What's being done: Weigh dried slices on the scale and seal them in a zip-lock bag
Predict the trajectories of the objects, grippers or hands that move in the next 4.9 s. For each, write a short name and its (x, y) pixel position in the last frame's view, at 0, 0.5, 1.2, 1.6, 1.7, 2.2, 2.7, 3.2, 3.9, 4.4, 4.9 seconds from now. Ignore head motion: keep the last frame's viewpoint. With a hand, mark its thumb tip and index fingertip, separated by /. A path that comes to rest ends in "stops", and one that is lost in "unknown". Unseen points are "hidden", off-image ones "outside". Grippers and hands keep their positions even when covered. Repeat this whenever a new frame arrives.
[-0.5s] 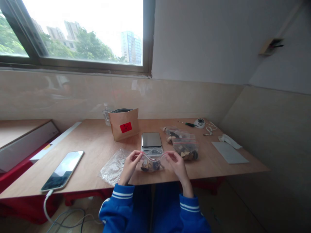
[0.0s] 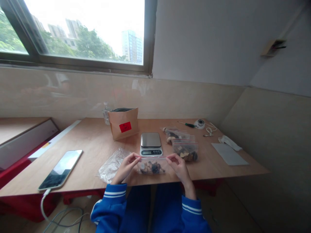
left hand: (141, 158)/(141, 159) (144, 158)/(143, 158) (144, 161)/(143, 161) (145, 160)/(145, 160) (147, 161)/(146, 160) (146, 160)/(146, 160) (151, 162)/(151, 161) (150, 160)/(150, 160) (150, 160)/(149, 160) (147, 158)/(148, 159) (139, 154)/(143, 157)
right hand: (167, 158)/(167, 160) (164, 158)/(163, 157) (164, 158)/(163, 160) (163, 158)/(162, 158) (162, 160)/(160, 159) (160, 159)/(159, 159) (157, 162)/(155, 160) (156, 161)/(155, 161) (153, 158)/(151, 160) (157, 156)/(153, 160) (158, 158)/(157, 160)

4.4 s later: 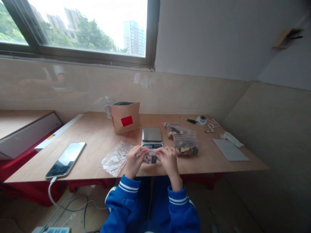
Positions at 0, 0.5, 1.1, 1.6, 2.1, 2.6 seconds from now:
clear zip-lock bag of dried slices: (152, 157) (152, 158) (165, 166) (184, 151) (183, 146) (184, 146)
left hand: (149, 151)/(149, 152) (140, 147)/(144, 150) (148, 154)/(154, 159) (121, 145)/(127, 149) (109, 128)/(113, 124) (116, 105)/(116, 104)
right hand: (158, 150)/(154, 153) (159, 152)/(158, 153) (175, 155)/(173, 157) (198, 143)/(201, 139) (182, 142)/(186, 137) (151, 144)/(150, 136)

